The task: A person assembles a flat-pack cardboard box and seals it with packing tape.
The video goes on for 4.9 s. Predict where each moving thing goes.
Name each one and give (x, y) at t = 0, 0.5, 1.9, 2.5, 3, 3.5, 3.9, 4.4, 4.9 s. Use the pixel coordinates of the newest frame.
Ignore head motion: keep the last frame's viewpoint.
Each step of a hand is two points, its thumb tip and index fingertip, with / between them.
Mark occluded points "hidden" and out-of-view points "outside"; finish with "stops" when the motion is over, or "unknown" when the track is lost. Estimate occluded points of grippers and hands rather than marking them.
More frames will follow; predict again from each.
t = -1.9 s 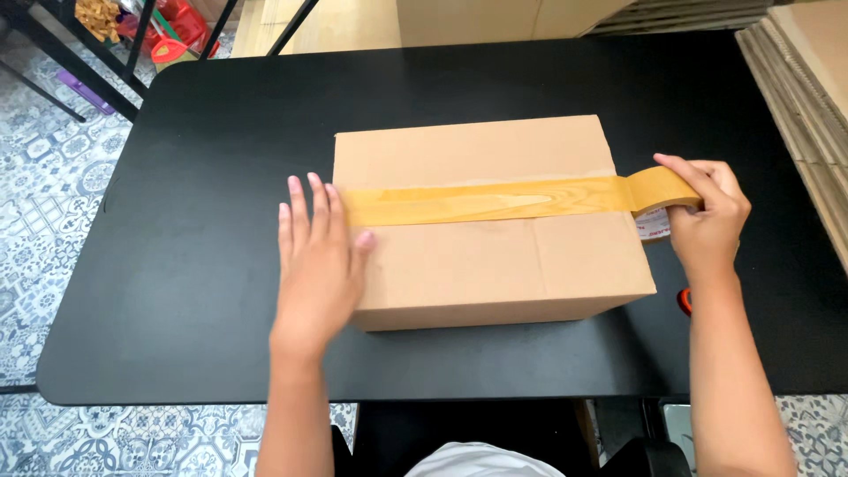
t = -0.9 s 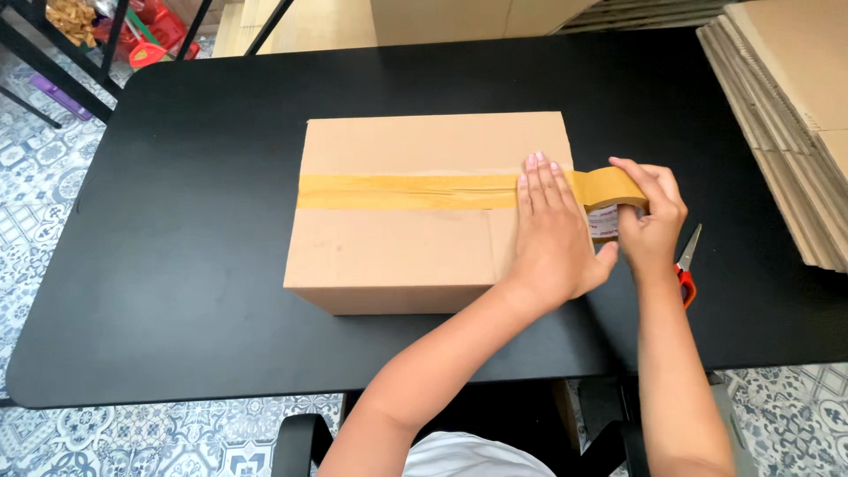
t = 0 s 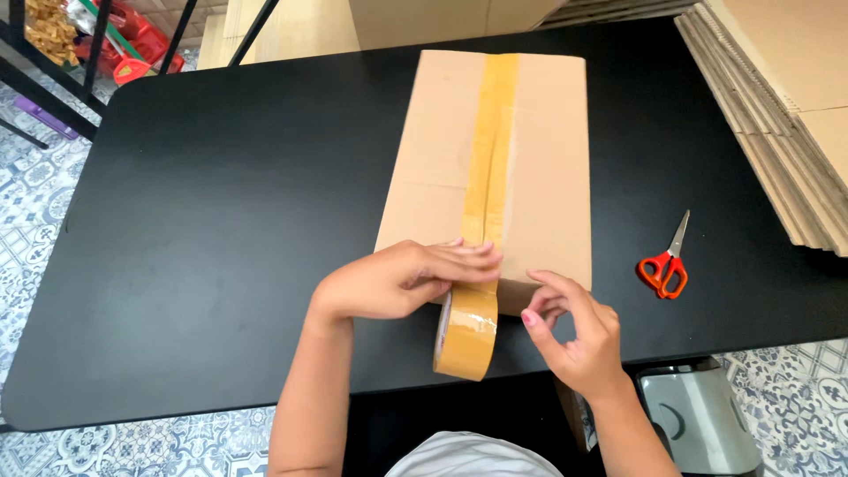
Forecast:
roll of tan packing tape: (465, 335) (465, 335) (478, 323) (475, 325) (476, 326) (474, 352) (474, 358) stops
red-handled scissors: (669, 258) (669, 258) (669, 258) (672, 257) (752, 248) (594, 309) (546, 304) (553, 297) (557, 296)
left hand: (442, 285)/(499, 279) (489, 204)/(495, 171) (476, 312)/(470, 338) (477, 317)/(444, 288) (477, 317)/(460, 274) (473, 339)/(457, 294) (475, 343)/(461, 296) (476, 343)/(461, 302) (478, 346)/(463, 306)
right hand: (525, 309)/(531, 275) (507, 270)/(507, 255) (504, 306)/(512, 284) (657, 271)/(686, 280) (730, 291)/(741, 260) (613, 319)/(598, 322) (577, 317)/(553, 311) (595, 304)/(568, 302) (597, 301)/(572, 305)

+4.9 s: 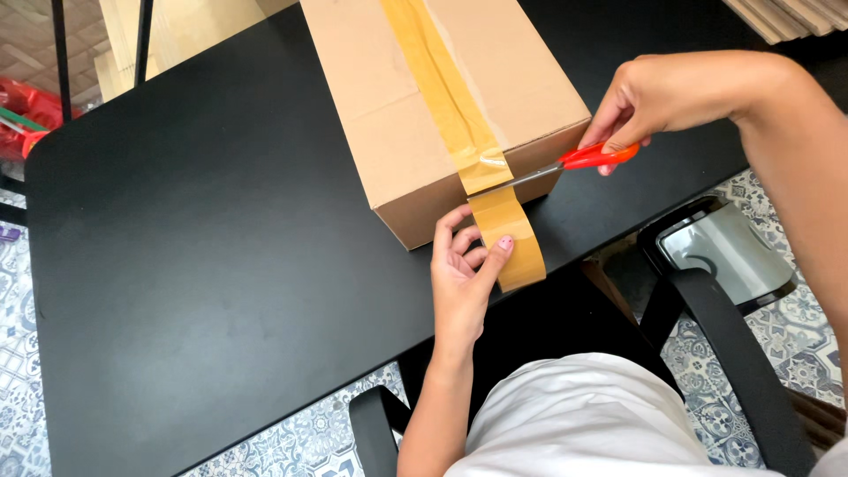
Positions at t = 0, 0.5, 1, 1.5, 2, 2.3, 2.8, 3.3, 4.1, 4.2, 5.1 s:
roll of tan packing tape: (511, 256) (568, 256) (646, 187) (609, 140) (619, 134) (613, 142) stops
red-handled scissors: (567, 163) (634, 192) (698, 141) (652, 133) (669, 120) (658, 130) stops
left hand: (507, 240)/(477, 211) (573, 247)/(549, 217) (678, 187)/(658, 149) (654, 156)/(660, 118) (661, 157)/(692, 97) (556, 195)/(576, 200) (496, 179)/(497, 185) (455, 214)/(464, 222) (469, 186)/(476, 206) (468, 186)/(474, 203) (471, 170)/(456, 149)
right hand: (608, 152)/(583, 168) (672, 198)/(639, 195) (701, 178)/(702, 154) (643, 165)/(674, 153) (702, 125)/(696, 122) (621, 119)/(589, 142) (505, 174)/(501, 178) (496, 177)/(494, 181) (493, 177)/(500, 185) (492, 174)/(514, 186) (487, 170)/(478, 138)

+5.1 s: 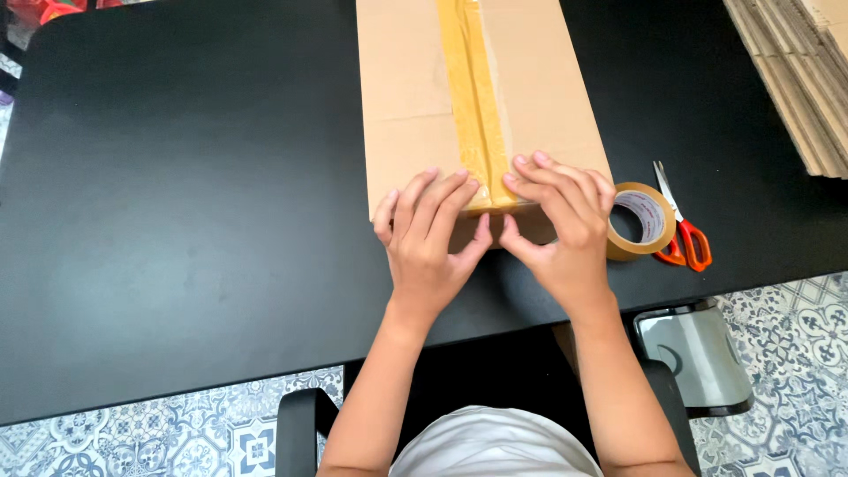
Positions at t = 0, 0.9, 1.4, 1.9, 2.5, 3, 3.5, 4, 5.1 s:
brown cardboard box: (480, 106) (480, 106) (480, 106) (480, 106) (480, 106) (480, 106) (475, 81) (464, 104) (478, 147)
left hand: (485, 209)/(477, 184) (479, 215)/(477, 194) (479, 213)/(477, 195) (469, 210)/(476, 198) (454, 209)/(475, 200) (360, 186)/(354, 147) (395, 193)/(365, 118) (378, 269)/(330, 173) (490, 242)/(395, 194)
right hand: (501, 213)/(504, 181) (497, 212)/(502, 185) (500, 207)/(504, 185) (511, 202)/(503, 185) (508, 202)/(505, 185) (660, 151)/(629, 129) (600, 153)/(579, 119) (557, 236)/(580, 161) (510, 134)/(534, 142)

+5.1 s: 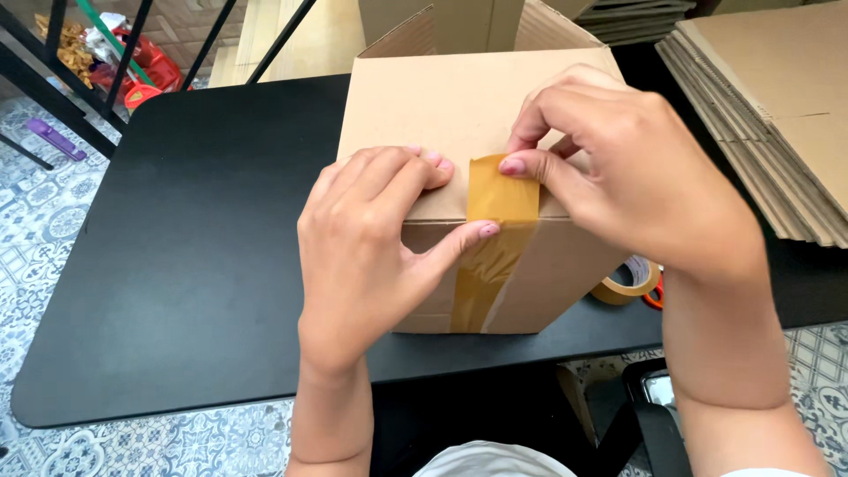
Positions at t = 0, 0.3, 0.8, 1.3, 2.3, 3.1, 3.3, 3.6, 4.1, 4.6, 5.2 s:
brown cardboard box: (484, 192) (484, 192) (484, 192) (484, 192) (484, 192) (484, 192) (484, 192) (484, 192) (475, 175) (398, 166) (393, 159)
left hand: (497, 217)/(440, 188) (495, 220)/(444, 182) (483, 224)/(464, 164) (485, 225)/(455, 162) (492, 226)/(459, 155) (493, 222)/(437, 130) (494, 223)/(430, 125) (495, 220)/(430, 124) (355, 160)/(329, 94) (288, 169)/(245, 85) (430, 203)/(364, 130)
right hand: (510, 160)/(524, 164) (498, 178)/(512, 141) (478, 202)/(489, 196) (466, 171)/(489, 170) (534, 182)/(543, 185) (475, 164)/(512, 163) (473, 158)/(523, 154) (563, 155)/(600, 159) (616, 110)/(585, 107) (532, 200)/(549, 169) (543, 211)/(509, 219)

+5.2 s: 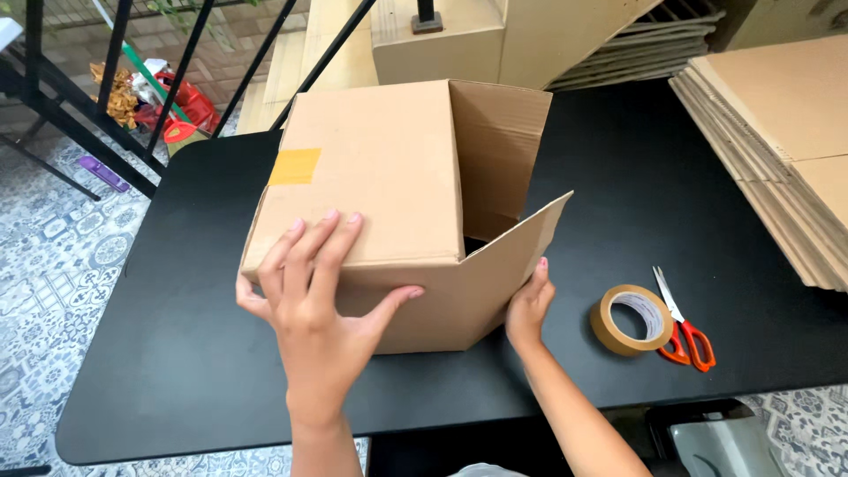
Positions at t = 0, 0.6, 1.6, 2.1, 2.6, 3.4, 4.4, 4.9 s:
brown cardboard box: (398, 219) (455, 265) stops
roll of tan packing tape: (631, 319) (631, 319) (631, 319) (631, 319) (631, 319) (639, 316) (399, 219) (352, 234)
left hand: (422, 285)/(358, 224) (340, 341)/(328, 312) (437, 341)/(413, 296) (429, 288)/(410, 248) (426, 287)/(439, 239) (432, 282)/(446, 241) (395, 287)/(339, 239) (343, 284)/(306, 234)
right hand: (545, 264)/(512, 270) (445, 230)/(486, 269) (462, 251)/(451, 216) (460, 270)/(452, 242) (463, 266)/(458, 243) (654, 333)/(642, 345) (432, 209)/(422, 198) (353, 228)/(350, 216)

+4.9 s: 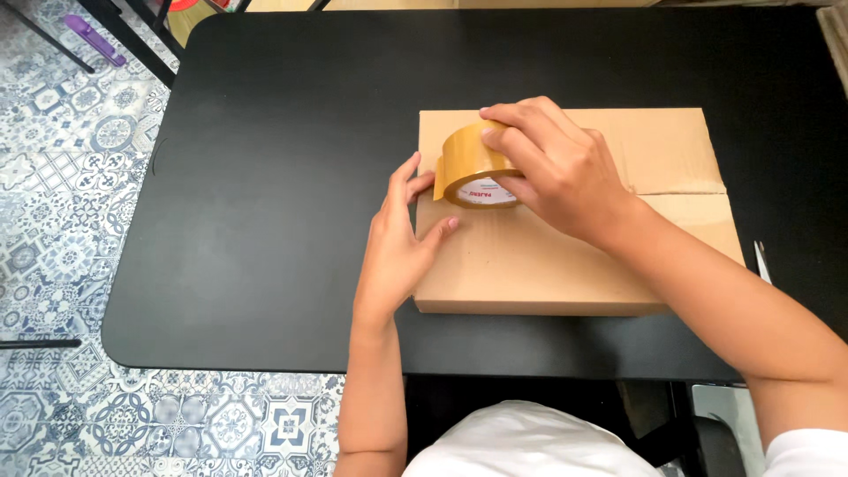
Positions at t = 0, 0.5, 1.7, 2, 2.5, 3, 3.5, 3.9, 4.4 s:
roll of tan packing tape: (485, 166) (459, 175) (475, 176) (465, 176) (457, 176) (458, 176) (461, 173) (466, 173) (498, 167)
left hand: (459, 225)/(417, 156) (403, 200)/(392, 163) (404, 182)/(389, 162) (409, 180)/(404, 167) (419, 186)/(414, 173) (421, 189)/(405, 176) (455, 243)/(401, 164) (456, 241)/(411, 184) (464, 224)/(405, 128)
right hand: (485, 159)/(492, 143) (462, 163)/(460, 155) (503, 174)/(473, 144) (499, 177)/(459, 140) (487, 172)/(444, 142) (491, 172)/(440, 140) (491, 171)/(444, 137) (489, 167)/(445, 139) (518, 161)/(484, 130)

